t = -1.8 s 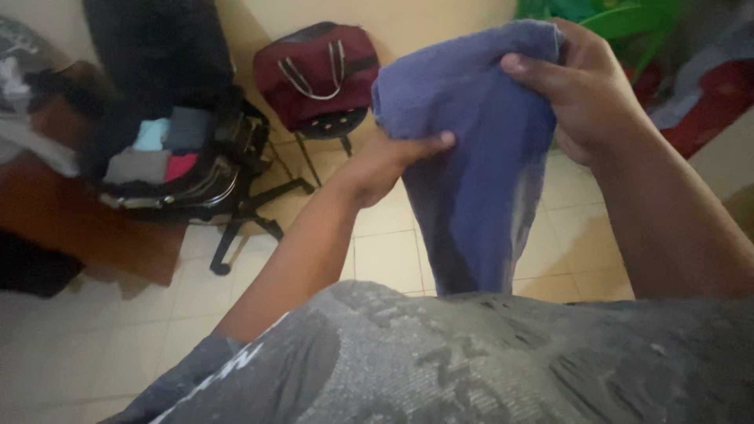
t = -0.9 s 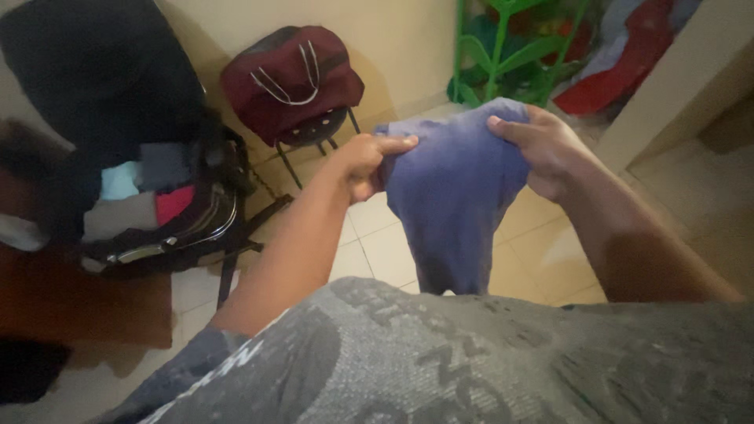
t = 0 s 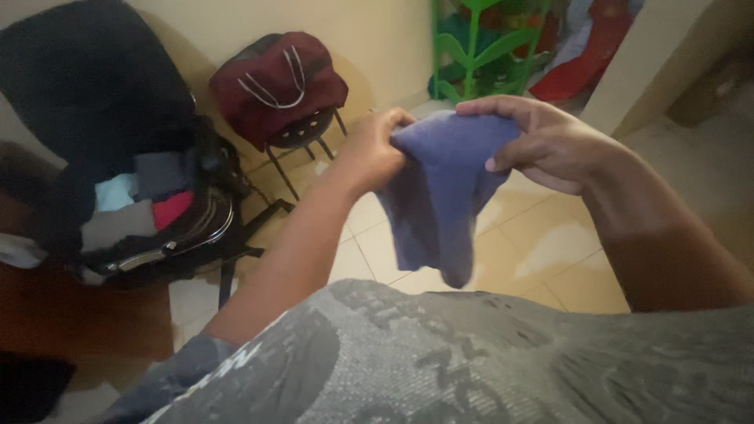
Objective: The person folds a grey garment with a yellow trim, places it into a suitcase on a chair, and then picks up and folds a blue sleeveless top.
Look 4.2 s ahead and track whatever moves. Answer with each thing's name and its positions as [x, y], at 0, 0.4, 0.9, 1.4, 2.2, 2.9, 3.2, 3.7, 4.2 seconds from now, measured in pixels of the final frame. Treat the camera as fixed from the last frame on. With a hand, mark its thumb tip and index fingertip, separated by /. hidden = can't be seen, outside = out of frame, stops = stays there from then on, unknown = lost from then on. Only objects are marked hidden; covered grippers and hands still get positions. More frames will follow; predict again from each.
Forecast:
blue sleeveless top: [445, 183] [459, 180] [529, 212] [493, 231] [287, 322] [234, 356] [253, 331] [261, 287] [241, 252]
left hand: [399, 152]/[410, 129] [430, 147]/[434, 121] [519, 171]/[516, 155] [483, 198]/[472, 176] [143, 314]/[178, 278] outside/[176, 335] [177, 376]/[212, 323] [181, 307]/[204, 271] [160, 270]/[174, 242]
right hand: [490, 163]/[465, 113] [530, 142]/[508, 117] [592, 152]/[591, 95] [544, 192]/[531, 169] [329, 275]/[295, 254] [230, 281]/[214, 277] [235, 234]/[220, 239] [270, 181]/[292, 180] [274, 129]/[273, 98]

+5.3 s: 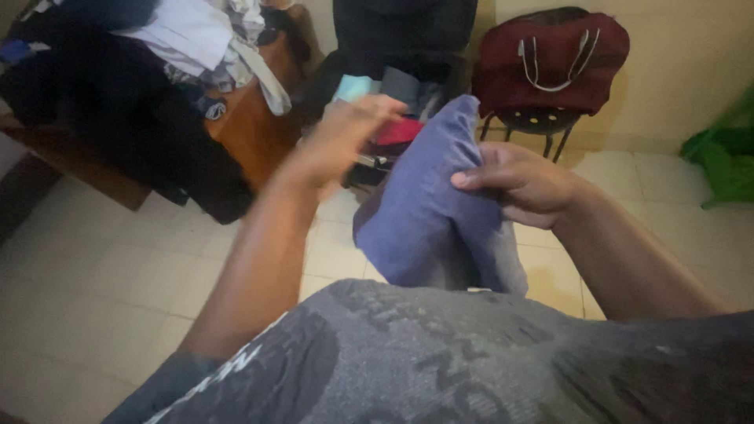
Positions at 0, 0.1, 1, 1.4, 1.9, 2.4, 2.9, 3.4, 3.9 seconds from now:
blue sleeveless top: [434, 212] [421, 207] [405, 195] [413, 178] [416, 140] [431, 133] [454, 146] [442, 131] [475, 136]
left hand: [387, 101]/[405, 103] [392, 123]/[426, 152] [371, 155]/[403, 171] [378, 141]/[410, 153] [379, 102]/[413, 109] [391, 95]/[426, 114] [403, 110]/[431, 124] [405, 107]/[427, 112] [432, 128]/[465, 130]
right hand: [460, 178]/[442, 174] [440, 172]/[425, 166] [436, 105]/[444, 111] [453, 101]/[467, 105] [448, 145]/[449, 125] [501, 73]/[499, 67] [519, 63]/[530, 71] [504, 87]/[481, 100] [501, 88]/[471, 103]

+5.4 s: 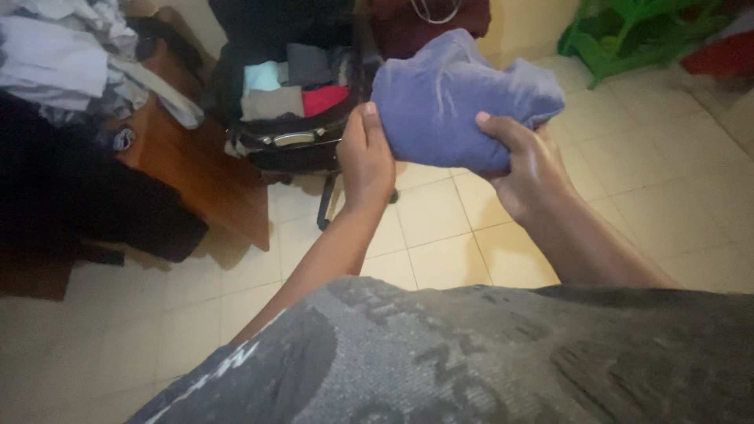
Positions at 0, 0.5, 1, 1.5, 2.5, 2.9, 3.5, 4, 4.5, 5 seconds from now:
blue sleeveless top: [457, 106] [565, 124] [690, 149] [744, 183] outside [698, 294] [720, 314] [686, 305] [515, 238] [407, 196]
left hand: [375, 103]/[377, 105] [461, 98]/[450, 114] [587, 85]/[600, 106] [685, 159]/[659, 132] [708, 193]/[684, 166] [661, 204]/[641, 225] [711, 219]/[686, 238] [649, 195]/[643, 207] [490, 143]/[485, 159] [319, 137]/[381, 156]
right hand: [488, 116]/[497, 98] [621, 131]/[630, 102] outside outside outside outside outside outside/[652, 246] [570, 225]/[518, 227] [441, 195]/[416, 194]

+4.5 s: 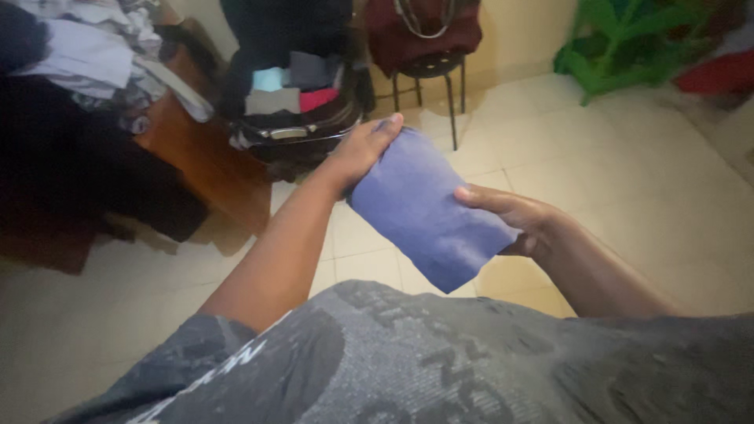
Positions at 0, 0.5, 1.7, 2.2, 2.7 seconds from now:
blue sleeveless top: [426, 208] [329, 168] [244, 52] [241, 99] [223, 117]
left hand: [398, 119]/[404, 137] [246, 112]/[309, 134] [204, 33]/[235, 45] [214, 81]/[236, 102] [197, 101]/[226, 118]
right hand: [461, 191]/[436, 201] [351, 164]/[344, 171] [268, 38]/[276, 68] [248, 69]/[257, 92] [213, 97]/[235, 117]

